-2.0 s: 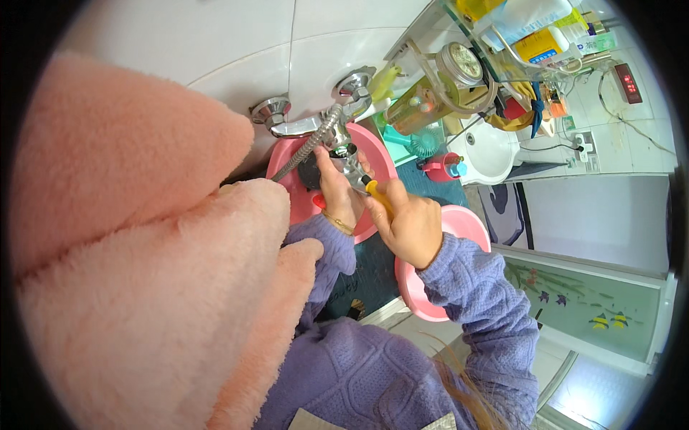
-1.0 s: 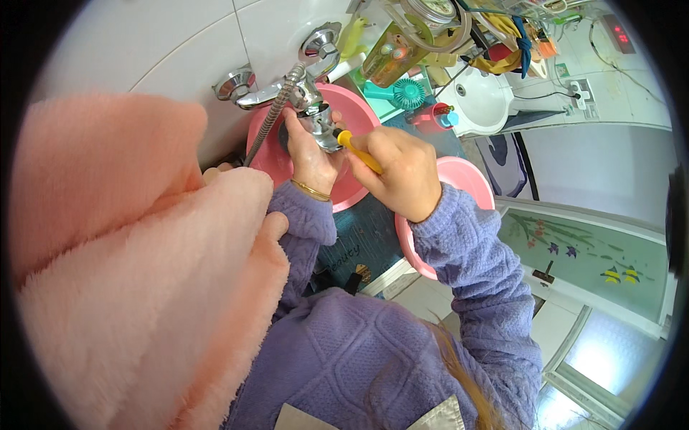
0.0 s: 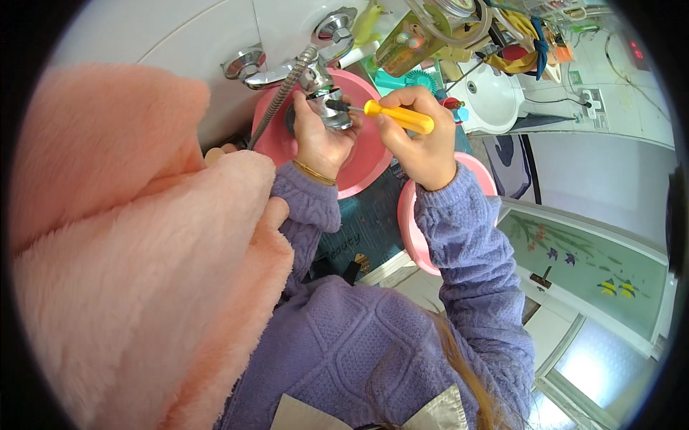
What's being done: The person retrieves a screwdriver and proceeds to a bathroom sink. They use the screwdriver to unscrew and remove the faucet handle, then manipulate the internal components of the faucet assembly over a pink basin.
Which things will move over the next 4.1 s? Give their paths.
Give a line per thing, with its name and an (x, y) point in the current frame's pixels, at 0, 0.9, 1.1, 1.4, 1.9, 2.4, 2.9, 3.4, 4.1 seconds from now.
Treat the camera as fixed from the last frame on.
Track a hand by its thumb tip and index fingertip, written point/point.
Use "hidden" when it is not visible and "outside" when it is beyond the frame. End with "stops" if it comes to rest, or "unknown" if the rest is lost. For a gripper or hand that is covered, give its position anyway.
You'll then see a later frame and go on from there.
yellow-handled screwdriver: (379, 110) (358, 114) (354, 115) (352, 115) (351, 114) (354, 116) (356, 132) (362, 130) (374, 125)
right hand: (378, 118)/(388, 104) (361, 130)/(370, 111) (357, 130)/(366, 112) (351, 124)/(364, 115) (344, 122)/(356, 108) (349, 117)/(357, 107) (351, 140)/(357, 124) (352, 136)/(351, 118) (370, 132)/(372, 116)

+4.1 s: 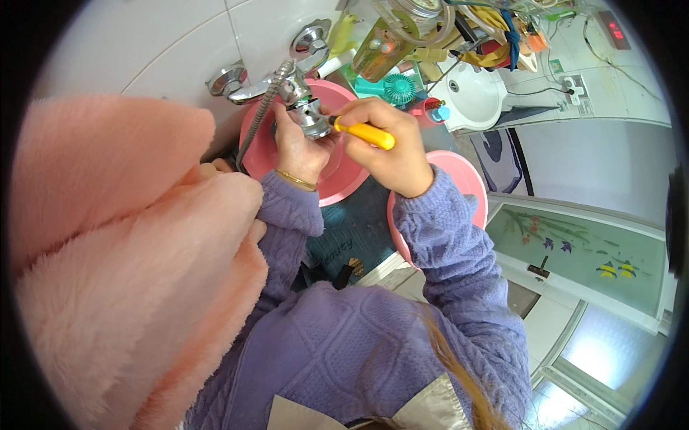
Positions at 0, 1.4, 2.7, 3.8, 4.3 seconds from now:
yellow-handled screwdriver: (352, 129) (367, 128) (338, 142) (349, 142) (351, 136)
right hand: (349, 136)/(349, 121) (360, 135)/(364, 119) (334, 146)/(329, 129) (338, 143)/(346, 139) (339, 138)/(356, 138)

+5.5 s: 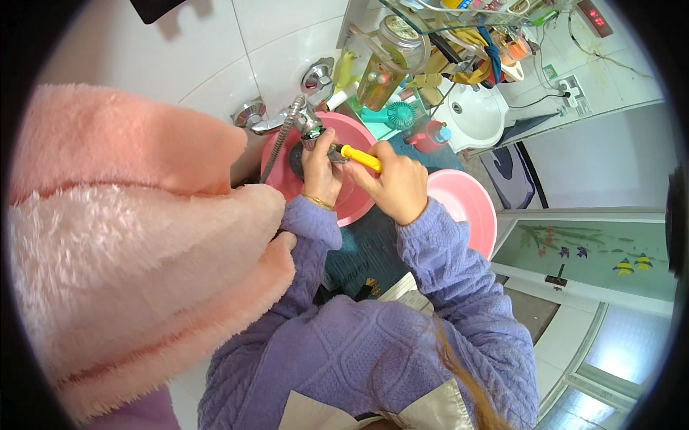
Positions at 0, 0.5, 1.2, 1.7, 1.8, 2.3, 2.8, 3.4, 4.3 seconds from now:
yellow-handled screwdriver: (352, 154) (349, 155) (356, 150) (343, 152) (346, 148) (337, 153) (343, 145) (329, 143) (338, 137)
left hand: (330, 133)/(325, 133) (332, 132)/(325, 132) (331, 129)/(325, 128) (302, 128)/(323, 130) stops
right hand: (349, 168)/(375, 160) (359, 168)/(371, 157) (366, 162)/(392, 164) (365, 166)/(367, 155) (365, 165)/(368, 152) (343, 178)/(346, 162) (340, 153)/(354, 133) (337, 141)/(336, 126) (350, 140)/(350, 120)

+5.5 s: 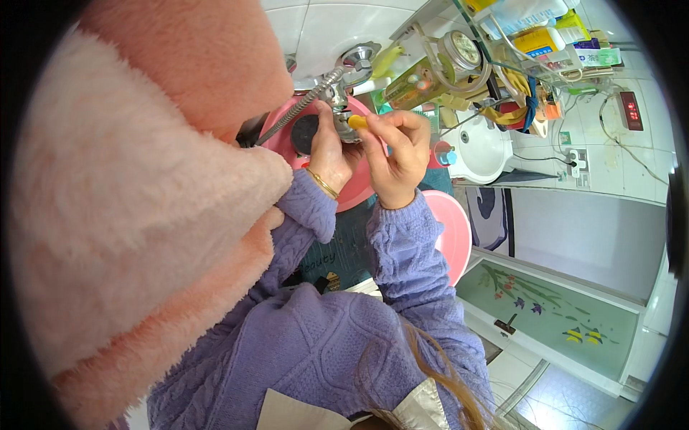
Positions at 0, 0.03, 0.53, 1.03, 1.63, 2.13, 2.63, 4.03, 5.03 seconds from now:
yellow-handled screwdriver: (357, 123) (357, 122) (362, 121) (356, 121) (361, 127) (360, 127) (364, 134) (372, 134) (369, 192)
chrome faucet handle: (344, 128) (344, 128) (344, 128) (344, 128) (345, 131) (345, 131) (345, 134) (344, 135) (339, 178)
left hand: (317, 102)/(350, 107) (317, 102)/(350, 108) (314, 104)/(347, 108) (315, 102)/(349, 106) (317, 108)/(349, 111) (316, 110)/(348, 115) (314, 113)/(346, 119) (313, 104)/(343, 108) (317, 151)/(343, 151)
right hand: (362, 133)/(374, 111) (363, 132)/(377, 111) (367, 135)/(376, 113) (359, 128)/(373, 113) (366, 137)/(379, 118) (366, 141)/(376, 122) (367, 151)/(381, 128) (366, 140)/(384, 130) (369, 205)/(384, 197)

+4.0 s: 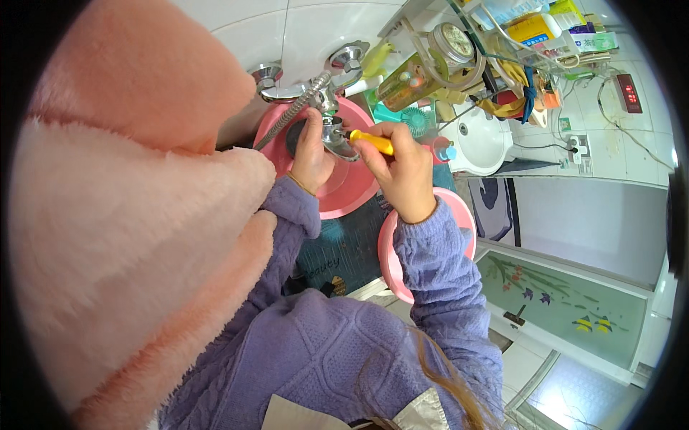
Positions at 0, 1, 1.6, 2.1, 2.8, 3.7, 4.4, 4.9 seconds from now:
yellow-handled screwdriver: (365, 139) (367, 196) (378, 233) (336, 173) (362, 185) (369, 195) (370, 215) (376, 218)
chrome faucet handle: (338, 141) (337, 184) (330, 210) (321, 211) (317, 216) (333, 240) stops
thin white strand of tape: hidden (324, 135) (319, 142) (315, 137) (333, 143) (339, 143) (343, 149) (351, 150)
small metal screw: hidden hidden hidden hidden hidden (346, 192) (341, 209) (330, 206)
left hand: (305, 111)/(336, 112) (313, 157)/(339, 156) (321, 202)/(330, 180) (314, 197)/(326, 172) (309, 210)/(319, 189) (330, 212)/(327, 197) (334, 213)/(339, 200) (328, 212)/(327, 201)
right hand: (359, 145)/(377, 134) (368, 209)/(383, 200) (367, 238)/(366, 224) (319, 185)/(319, 176) (348, 179)/(341, 182) (354, 186)/(351, 183) (354, 200)/(351, 199) (364, 199)/(363, 196)

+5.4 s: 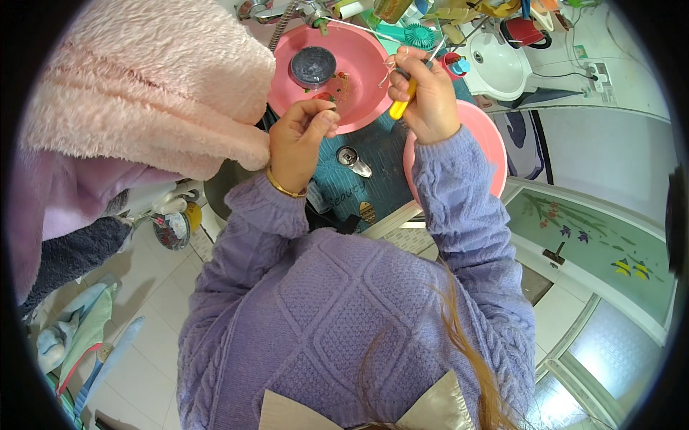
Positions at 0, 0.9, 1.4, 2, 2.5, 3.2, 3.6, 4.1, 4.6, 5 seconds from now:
yellow-handled screwdriver: (415, 81) (402, 140) (378, 164) (384, 179) (392, 102) (371, 43) (373, 50) (345, 56) stops
thin white strand of tape: (377, 34) (325, 49) (325, 49) (325, 49) (325, 49) (341, 33) (346, 32) (327, 35) (334, 40) (324, 71)
left hand: (329, 114)/(331, 106) (353, 139)/(357, 123) (322, 163)/(324, 152) (321, 156)/(327, 148) (332, 126)/(340, 147) (333, 106)/(336, 107) (322, 64)/(321, 57) (325, 77)/(324, 71) (314, 73)/(314, 67) (315, 45)/(318, 41)
right hand: (401, 56)/(402, 54) (380, 134)/(378, 132) (369, 163)/(371, 163) (376, 181)/(379, 173) (370, 93)/(372, 89) (344, 40)/(350, 43) (350, 40)/(349, 44) (327, 36)/(324, 43) (328, 36)/(337, 38) (332, 37)/(327, 46)

